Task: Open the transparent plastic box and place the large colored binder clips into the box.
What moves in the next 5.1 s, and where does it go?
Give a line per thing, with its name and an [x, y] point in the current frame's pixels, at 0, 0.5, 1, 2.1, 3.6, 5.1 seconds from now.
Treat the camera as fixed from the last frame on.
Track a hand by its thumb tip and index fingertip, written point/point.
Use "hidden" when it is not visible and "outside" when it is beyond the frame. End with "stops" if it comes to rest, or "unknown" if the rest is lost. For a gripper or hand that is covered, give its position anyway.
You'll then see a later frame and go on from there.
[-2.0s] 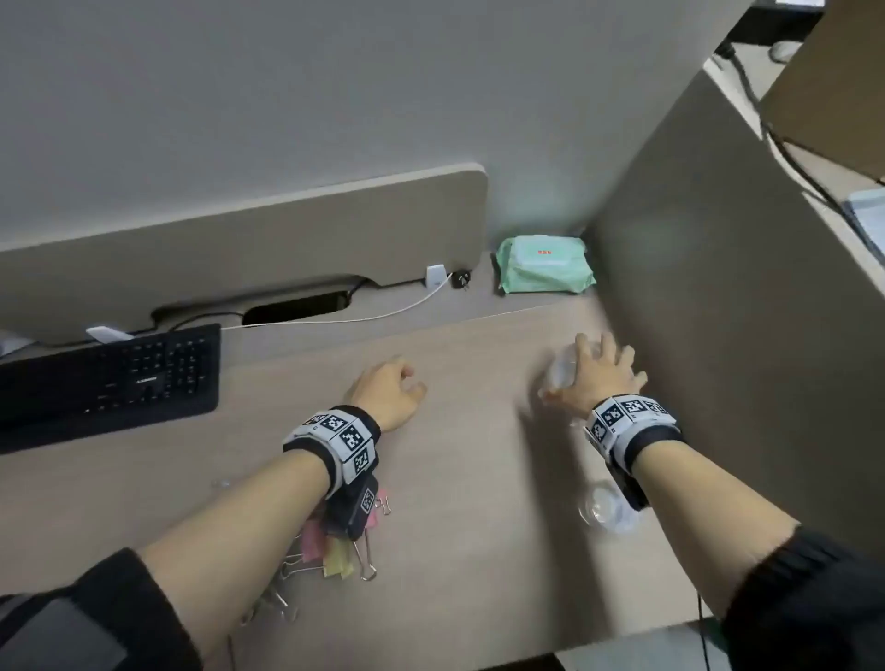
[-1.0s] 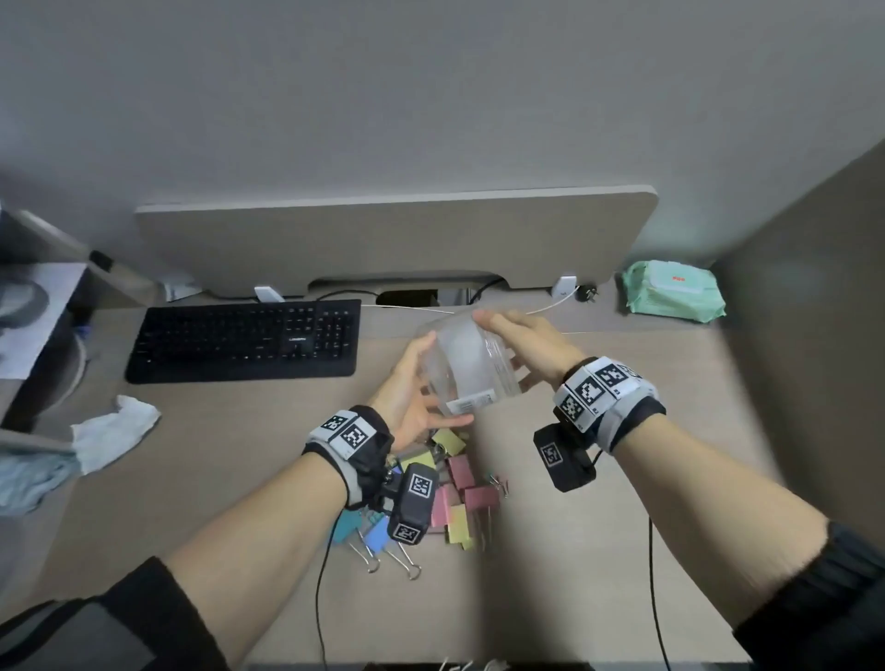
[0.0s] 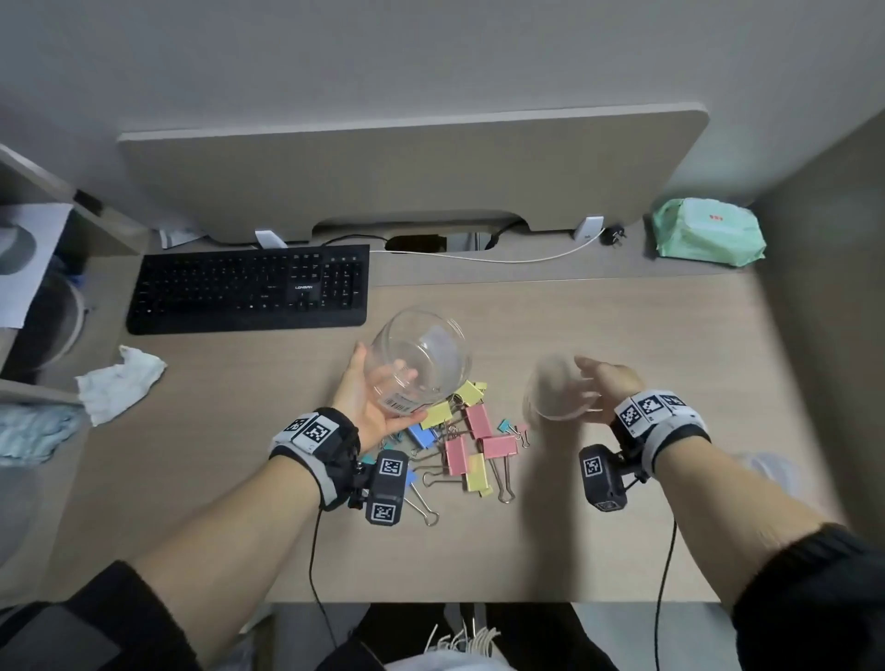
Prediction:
large clear plastic tub: [418, 361] [387, 367] [334, 383] [343, 383] [331, 380] [326, 394]
large yellow binder clip: [437, 414] [437, 414] [437, 414] [437, 414] [308, 373] [298, 399]
large yellow binder clip: [470, 393] [470, 393] hidden hidden hidden [342, 379]
left hand: [366, 341]/[412, 363] [331, 349]/[379, 370] [275, 371]/[328, 390] [288, 368]/[335, 387] [283, 367]/[339, 374] [281, 393]/[323, 398]
right hand: [568, 357]/[572, 375] [519, 366]/[541, 347] [444, 372]/[473, 375] [447, 373]/[463, 385] [315, 385]/[332, 376] [429, 436]/[428, 412]

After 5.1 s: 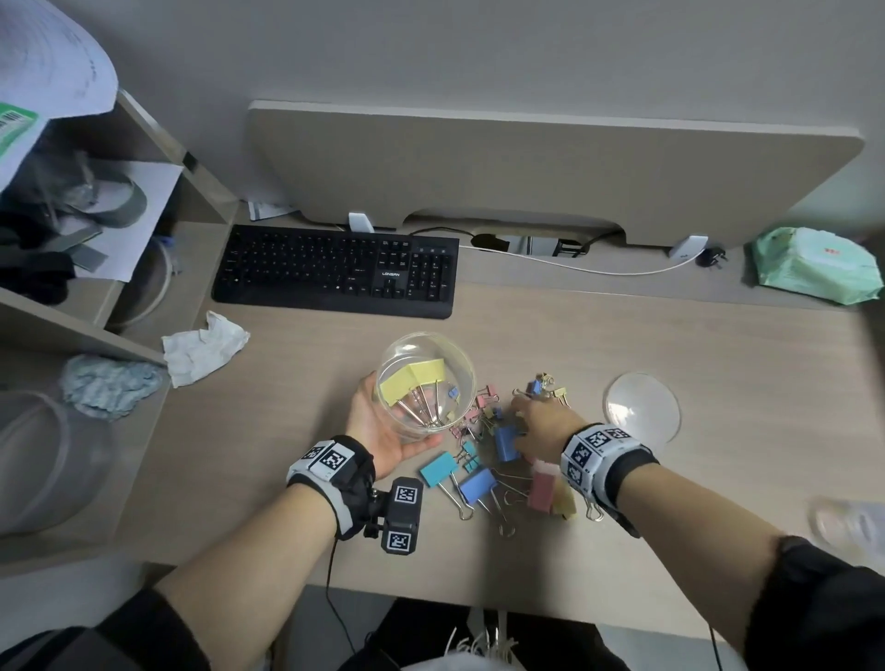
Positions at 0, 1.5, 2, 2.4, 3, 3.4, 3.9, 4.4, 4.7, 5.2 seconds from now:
large clear plastic tub: [425, 385] [343, 414] [359, 401] [370, 382] [377, 374] [376, 369] [373, 363] [371, 362] [385, 367] [383, 365]
large yellow binder clip: [397, 386] [313, 418] [328, 405] [340, 382] [347, 383] [339, 381] [334, 376] [334, 374] [352, 376] [348, 375]
large yellow binder clip: [427, 371] [341, 401] [355, 383] [362, 360] [371, 351] [361, 351] [354, 346] [357, 343] [380, 341] [368, 348]
large teal binder clip: [438, 469] hidden [414, 355] [363, 364] [363, 364] [354, 360] [377, 353] [379, 352] [389, 344] [385, 355]
large blue binder clip: [507, 441] hidden [431, 336] [386, 350] [383, 359] [385, 349] [395, 367] [391, 380] [388, 386] [385, 395]
left hand: [381, 378]/[422, 389] [296, 413]/[335, 412] [306, 392]/[351, 396] [311, 363]/[379, 365] [330, 356]/[390, 363] [322, 354]/[380, 356] [314, 352]/[372, 351] [316, 348]/[374, 350] [337, 346]/[393, 353] [328, 351]/[384, 357]
right hand: [519, 440]/[515, 416] [418, 470]/[428, 442] [417, 342]/[447, 336] [365, 357]/[401, 339] [373, 364]/[407, 349] [369, 357]/[391, 336] [379, 372]/[410, 365] [385, 378]/[403, 368] [381, 386]/[397, 385] [409, 332]/[422, 352]

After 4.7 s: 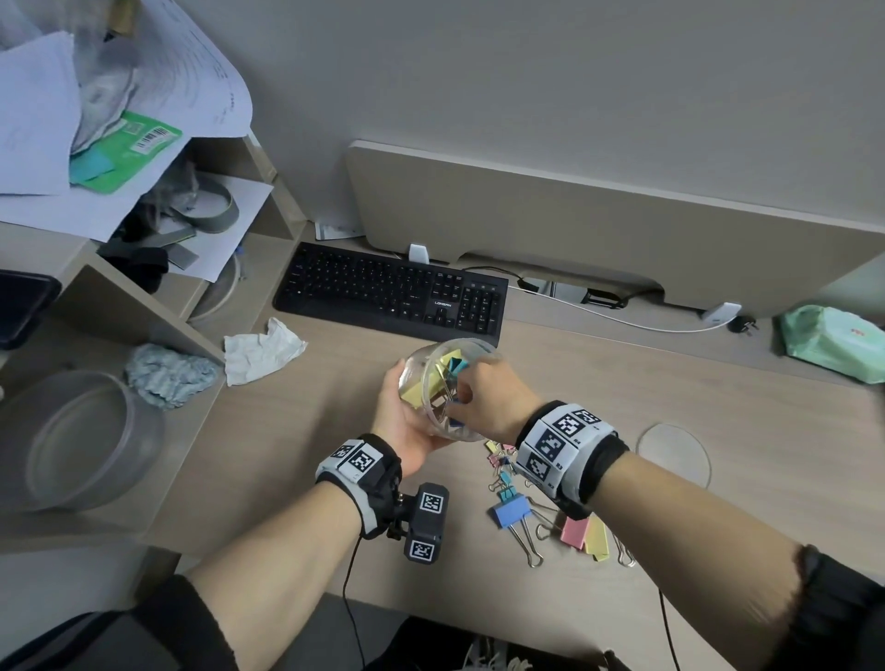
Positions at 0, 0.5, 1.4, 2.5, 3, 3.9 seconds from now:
large clear plastic tub: [445, 389] [441, 387] [452, 428] [442, 410] [449, 404] [476, 406]
large yellow binder clip: [416, 393] [409, 392] [425, 426] [417, 406] [429, 403] [450, 398]
large yellow binder clip: [444, 364] [429, 369] [448, 405] [438, 387] [451, 386] [476, 383]
large teal binder clip: [459, 367] [450, 377] [465, 419] [454, 399] [466, 399] [488, 400]
large blue binder clip: [460, 405] [448, 415] [458, 454] [447, 433] [460, 433] [485, 432]
large blue binder clip: [512, 510] [512, 510] [509, 507] [526, 390] [463, 399] [464, 423]
left hand: [405, 363]/[452, 376] [394, 367]/[441, 380] [417, 401]/[451, 416] [406, 385]/[443, 397] [430, 371]/[469, 391] [438, 377]/[477, 400]
right hand: [450, 405]/[465, 406] [485, 358]/[493, 377] [501, 506]/[520, 481] [508, 399]/[528, 377] [463, 419]/[461, 375] [553, 409]/[542, 407]

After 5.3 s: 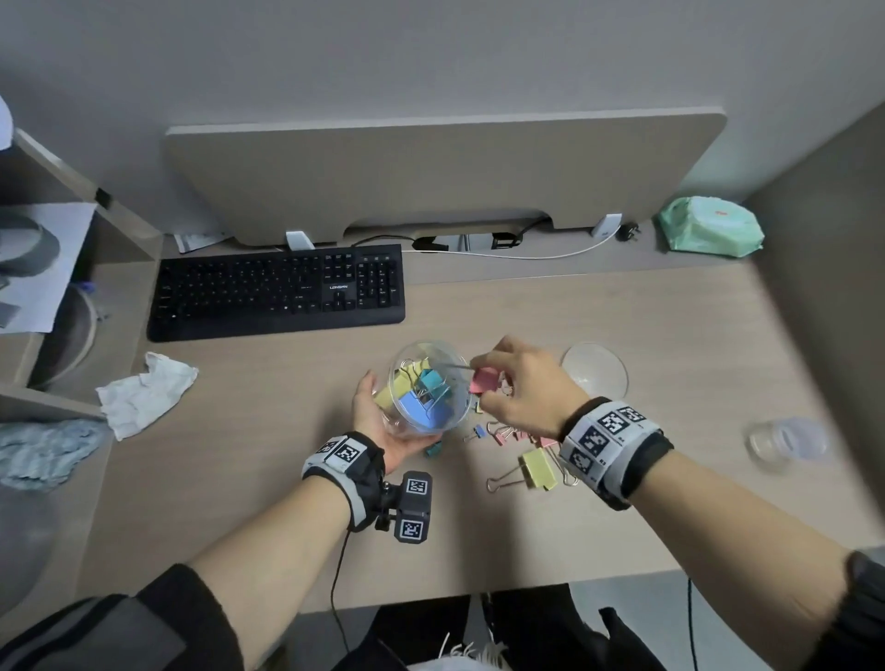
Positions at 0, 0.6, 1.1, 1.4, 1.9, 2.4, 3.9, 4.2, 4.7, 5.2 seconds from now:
large clear plastic tub: [426, 389] [428, 387] [438, 382] [440, 386] [434, 390] [428, 387] [410, 367] [413, 365] [416, 363] [423, 365]
large yellow binder clip: [396, 387] [401, 390] [412, 382] [414, 385] [408, 390] [401, 389] hidden hidden hidden hidden
large yellow binder clip: [415, 369] [425, 368] [435, 362] [439, 366] [432, 369] [425, 368] hidden hidden hidden hidden
large blue binder clip: [413, 410] [423, 408] [428, 403] [430, 407] [425, 411] [418, 410] [408, 386] [414, 388] [419, 388] [419, 394]
large pink binder clip: [485, 380] [457, 381] [471, 376] [476, 380] [469, 384] [463, 381] hidden hidden hidden [448, 364]
large pink binder clip: [533, 411] [533, 411] [533, 411] [533, 411] [533, 401] [531, 406] [422, 333] [417, 341] [412, 344] [399, 369]
large pink binder clip: hidden hidden [551, 434] hidden hidden hidden [432, 335] [432, 338] [431, 342] [431, 346]
left hand: [376, 371]/[422, 386] [390, 366]/[436, 386] [398, 361]/[438, 382] [399, 366]/[441, 385] [393, 369]/[432, 389] [385, 372]/[426, 389] [369, 345]/[417, 358] [377, 342]/[421, 350] [381, 338]/[427, 347] [386, 355]/[426, 362]
right hand: [484, 394]/[471, 372] [462, 378]/[461, 375] [531, 410]/[554, 409] [543, 429]/[553, 416] [533, 411]/[550, 398] [545, 413]/[536, 395] [415, 353]/[412, 307] [400, 363]/[400, 314] [400, 366]/[404, 325] [489, 353]/[489, 346]

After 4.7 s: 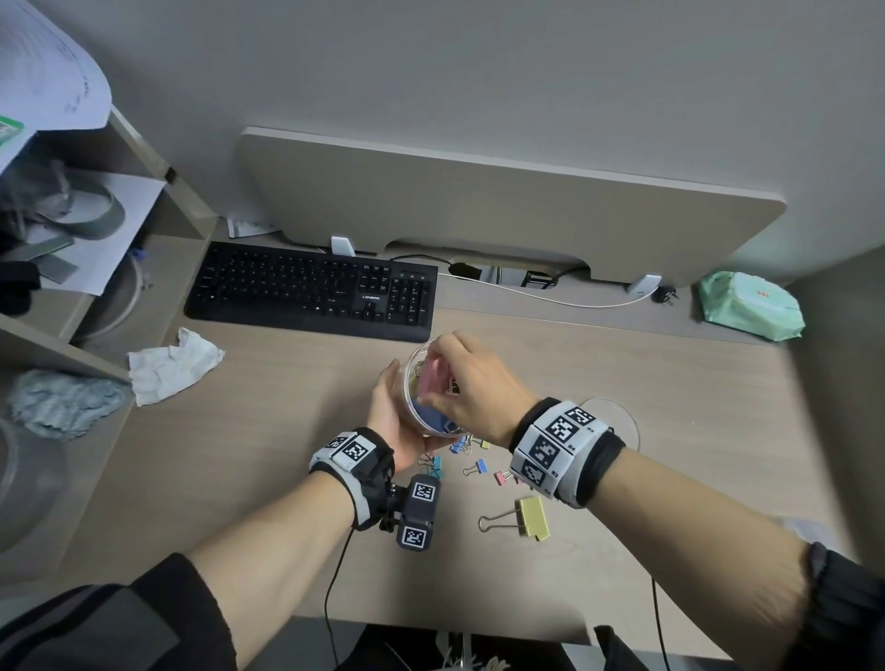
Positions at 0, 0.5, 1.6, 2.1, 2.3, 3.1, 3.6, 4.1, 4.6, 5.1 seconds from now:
large clear plastic tub: [433, 390] [439, 393] [450, 412] [469, 401] [476, 397] [517, 395] [523, 387] [508, 373] [501, 381] [509, 398]
large round clear lid: [608, 425] [608, 425] [608, 425] [608, 425] [608, 425] [612, 415] [613, 391] [600, 311] [526, 372] [532, 394]
large yellow binder clip: [532, 517] [532, 517] [560, 440] [494, 409] [488, 416] [526, 415] [533, 407] [516, 393] [515, 398] [524, 412]
large blue binder clip: [431, 415] [429, 421] [436, 431] [458, 422] [458, 416] [504, 417] [512, 408] [491, 394] hidden hidden
large pink binder clip: hidden [461, 405] [473, 426] [497, 416] [507, 412] [547, 397] [555, 384] [540, 371] hidden hidden
large pink binder clip: [434, 375] [415, 391] [436, 400] [459, 389] [466, 386] [502, 387] [508, 380] [492, 365] hidden hidden
large pink binder clip: [452, 375] [450, 376] [465, 394] [488, 379] [497, 378] [533, 375] [537, 362] [523, 352] hidden hidden
left hand: [405, 360]/[446, 376] [405, 377]/[442, 390] [416, 387]/[453, 409] [427, 380]/[471, 395] [438, 376]/[481, 392] [486, 378]/[518, 392] [496, 381]/[528, 381] [482, 361]/[519, 370] [465, 352]/[512, 378] [486, 354]/[516, 400]
right hand: [419, 396]/[431, 356] [506, 396]/[508, 389] [549, 453]/[568, 440] [482, 416]/[510, 399] [486, 411]/[520, 413] [598, 458]/[597, 397] [603, 414]/[598, 360] [586, 344]/[627, 335] [511, 425]/[530, 343] [533, 449]/[525, 343]

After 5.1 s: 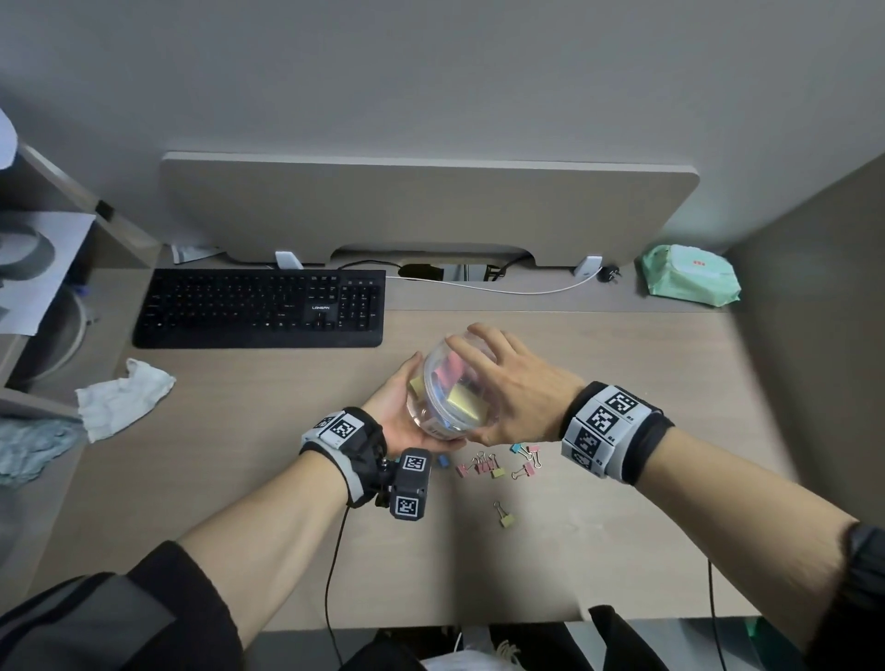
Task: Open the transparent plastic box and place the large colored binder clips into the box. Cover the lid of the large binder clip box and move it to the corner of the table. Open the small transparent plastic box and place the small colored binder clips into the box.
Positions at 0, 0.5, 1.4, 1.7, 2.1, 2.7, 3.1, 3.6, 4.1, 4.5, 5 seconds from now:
large clear plastic tub: [451, 390] [485, 371] [696, 373] [709, 368] [720, 374] stops
large round clear lid: [463, 383] [501, 366] [710, 364] [721, 360] [732, 365] stops
small clear plastic tub: [746, 497] [746, 497] [746, 497] [746, 497] [746, 497] [615, 435] [519, 424] [470, 418] [451, 417] [414, 416] [380, 425]
small round clear lid: hidden hidden hidden hidden hidden [643, 432] [537, 408] [578, 435] [590, 454] [594, 456] hidden
large yellow binder clip: [466, 403] [504, 388] [666, 376] [709, 373] [724, 378] stops
left hand: [426, 350]/[462, 391] [454, 341]/[495, 366] [576, 363]/[574, 386] [585, 361]/[583, 376] [590, 376]/[587, 390] [541, 402]/[537, 413] [508, 388]/[522, 416] [459, 391]/[467, 418] [443, 390]/[455, 412] [406, 391]/[422, 412] [363, 400]/[380, 417]
right hand: [469, 437]/[453, 334] [499, 414]/[508, 311] [683, 378]/[717, 344] [700, 376]/[740, 345] [732, 418]/[772, 413] [612, 437]/[635, 423] [517, 407]/[532, 389] [555, 432]/[583, 423] [590, 449]/[595, 453] [535, 472]/[527, 439] [475, 440]/[477, 389]

